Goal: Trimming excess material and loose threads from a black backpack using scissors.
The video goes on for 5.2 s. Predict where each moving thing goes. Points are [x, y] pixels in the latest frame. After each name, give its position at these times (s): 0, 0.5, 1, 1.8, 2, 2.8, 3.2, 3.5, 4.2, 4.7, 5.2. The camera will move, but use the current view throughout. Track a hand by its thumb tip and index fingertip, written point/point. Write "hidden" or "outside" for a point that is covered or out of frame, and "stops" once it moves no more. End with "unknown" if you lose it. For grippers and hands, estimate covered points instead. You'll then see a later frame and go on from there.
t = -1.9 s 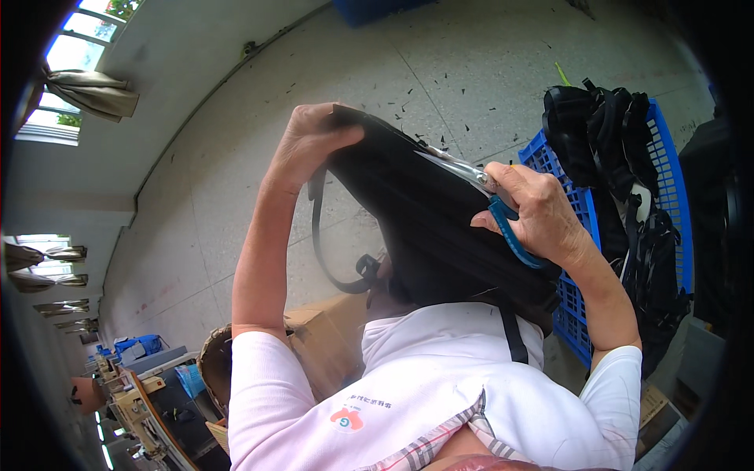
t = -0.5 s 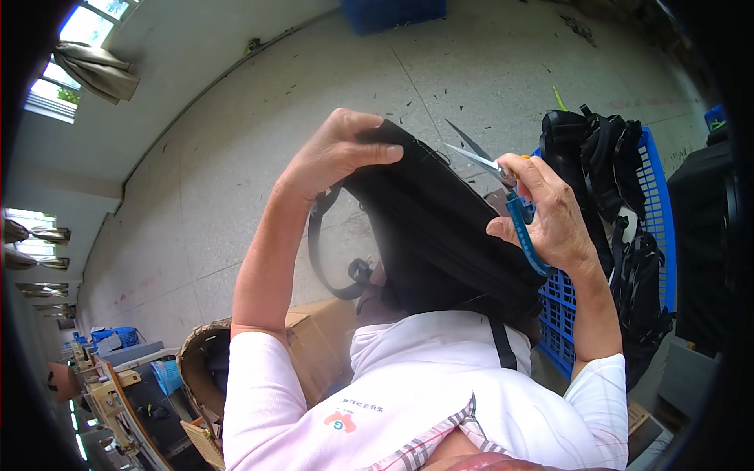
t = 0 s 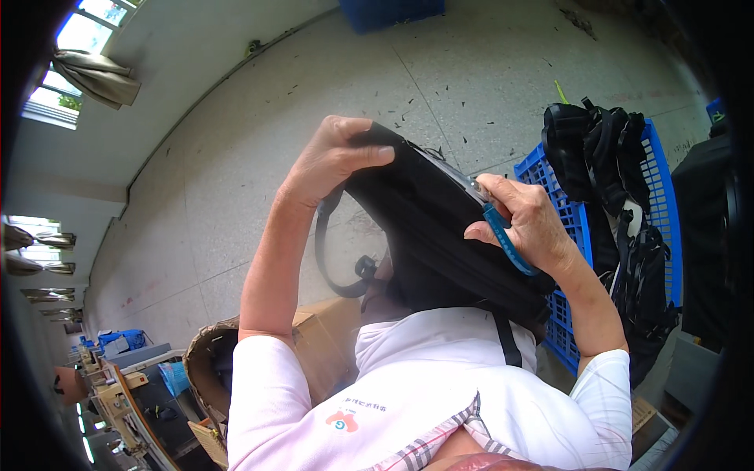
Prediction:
black backpack: [445, 235] [446, 239] [444, 238] [465, 237] [466, 241] [439, 180] [405, 143] [450, 204] [468, 217] [476, 232] [477, 231]
scissors with teal and yellow handles: [483, 200] [488, 178] [488, 181] [526, 162] [530, 164] [554, 104] [565, 181] [619, 188] [616, 186] [615, 194] [577, 159]
left hand: [397, 158]/[395, 145] [421, 166]/[412, 161] [434, 167]/[428, 158] [472, 179]/[451, 118] [474, 182]/[448, 117] [299, 133]/[315, 118] [308, 112]/[315, 98] [405, 158]/[404, 147] [455, 185]/[454, 168] [466, 207]/[471, 183] [470, 202]/[468, 166]
right hand: [461, 240]/[482, 193] [466, 224]/[487, 166] [465, 214]/[486, 166] [518, 194]/[520, 144] [523, 193]/[528, 147] [511, 137]/[511, 83] [530, 201]/[535, 160] [595, 231]/[598, 153] [602, 226]/[615, 170] [601, 233]/[615, 179] [559, 203]/[551, 149]

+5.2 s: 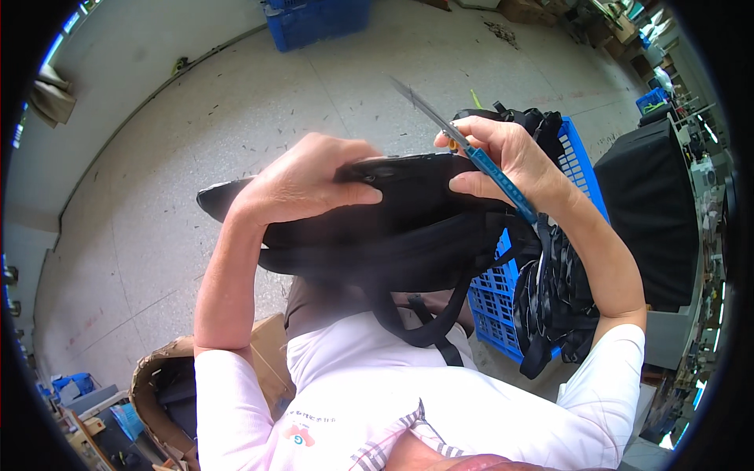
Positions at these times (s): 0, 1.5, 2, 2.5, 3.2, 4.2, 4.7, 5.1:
black backpack: [377, 230] [401, 234] [399, 243] [397, 251] [394, 251] [377, 253] stops
scissors with teal and yellow handles: [471, 151] [536, 208] [515, 193] [503, 193] [483, 186] [455, 187] [440, 182] [428, 188]
left hand: [369, 203]/[366, 170] [297, 189]/[306, 162] [289, 205]/[301, 169] [288, 215]/[297, 179] [283, 229]/[288, 189] [281, 238]/[287, 192] [278, 242]/[281, 196] [276, 242]/[279, 196]
right hand: [454, 192]/[446, 145] [521, 234]/[534, 198] [505, 225]/[516, 183] [494, 224]/[505, 179] [477, 227]/[479, 173] [454, 232]/[448, 176] [438, 224]/[430, 172] [426, 229]/[416, 177]

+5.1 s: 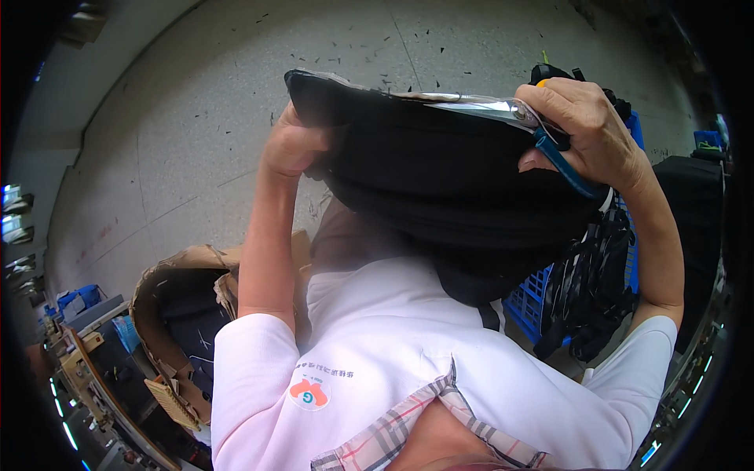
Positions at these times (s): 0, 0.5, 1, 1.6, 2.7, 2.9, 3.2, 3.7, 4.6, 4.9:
black backpack: [442, 183] [441, 181] [438, 183] [447, 179] [432, 168] [435, 169] [427, 152] [409, 138] [409, 155] [414, 160]
scissors with teal and yellow handles: [530, 122] [517, 117] [509, 121] [544, 103] [460, 90] [454, 94] [528, 9] [575, 92] [596, 104] [550, 85]
left hand: [328, 143]/[342, 91] [336, 143]/[353, 91] [351, 150]/[362, 99] [367, 154]/[370, 117] [379, 158]/[379, 120] [373, 157]/[372, 124] [323, 140]/[320, 108] [258, 91]/[260, 60] [316, 73]/[296, 79] [342, 116]/[312, 102]
right hand: [518, 168]/[518, 106] [504, 169]/[503, 101] [496, 174]/[498, 102] [523, 163]/[521, 93] [455, 158]/[460, 94] [450, 146]/[458, 95] [511, 37]/[507, 15] [553, 111]/[548, 83] [567, 133]/[564, 94] [546, 156]/[541, 66]

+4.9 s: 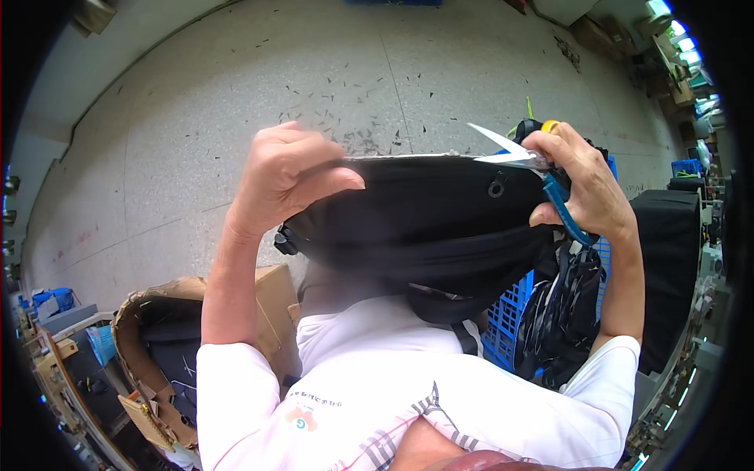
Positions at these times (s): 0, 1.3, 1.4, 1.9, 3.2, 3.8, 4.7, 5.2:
black backpack: [418, 233] [408, 244] [408, 245] [401, 252] [409, 197] [431, 90] [334, 131] [320, 133]
scissors with teal and yellow handles: [537, 167] [500, 168] [500, 169] [496, 181] [556, 142] hidden [608, 131] [583, 128]
left hand: [361, 189]/[332, 170] [336, 244]/[311, 213] [336, 245]/[311, 214] [331, 247]/[307, 219] [238, 216]/[232, 203] [226, 80]/[223, 27] [227, 157]/[220, 130] [213, 140]/[228, 114]
right hand: [526, 229]/[531, 148] [504, 222]/[491, 152] [504, 221]/[491, 153] [498, 224]/[489, 167] [535, 179]/[532, 134] outside [563, 142]/[571, 91] [546, 130]/[557, 79]

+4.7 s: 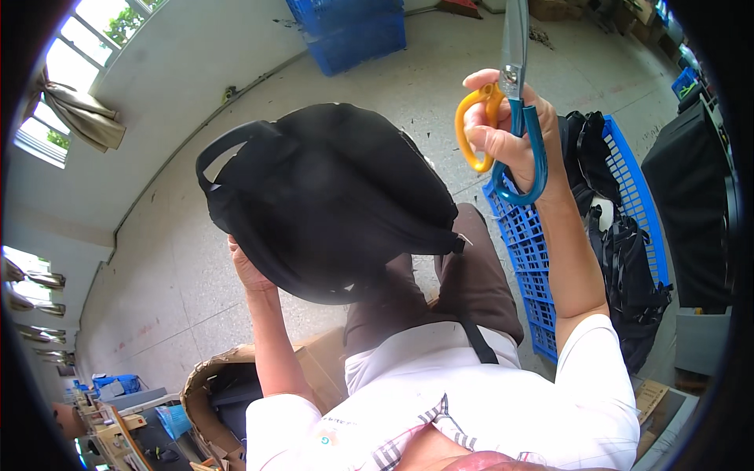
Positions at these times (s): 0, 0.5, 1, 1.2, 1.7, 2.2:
black backpack: [330, 200] [322, 205] [330, 205] [322, 205] [263, 273] [242, 444]
scissors with teal and yellow handles: [509, 100] [491, 112] [425, 169] [403, 168] [367, 140] [420, 171]
left hand: [252, 239]/[242, 221] [238, 229]/[246, 208] [250, 239]/[257, 209] [254, 231]/[254, 212] [285, 334]/[283, 320] [236, 464]/[240, 453]
right hand: [469, 136]/[459, 89] [455, 135]/[446, 86] [406, 206]/[417, 151] [382, 191]/[391, 140] [356, 155]/[345, 132] [413, 194]/[409, 169]

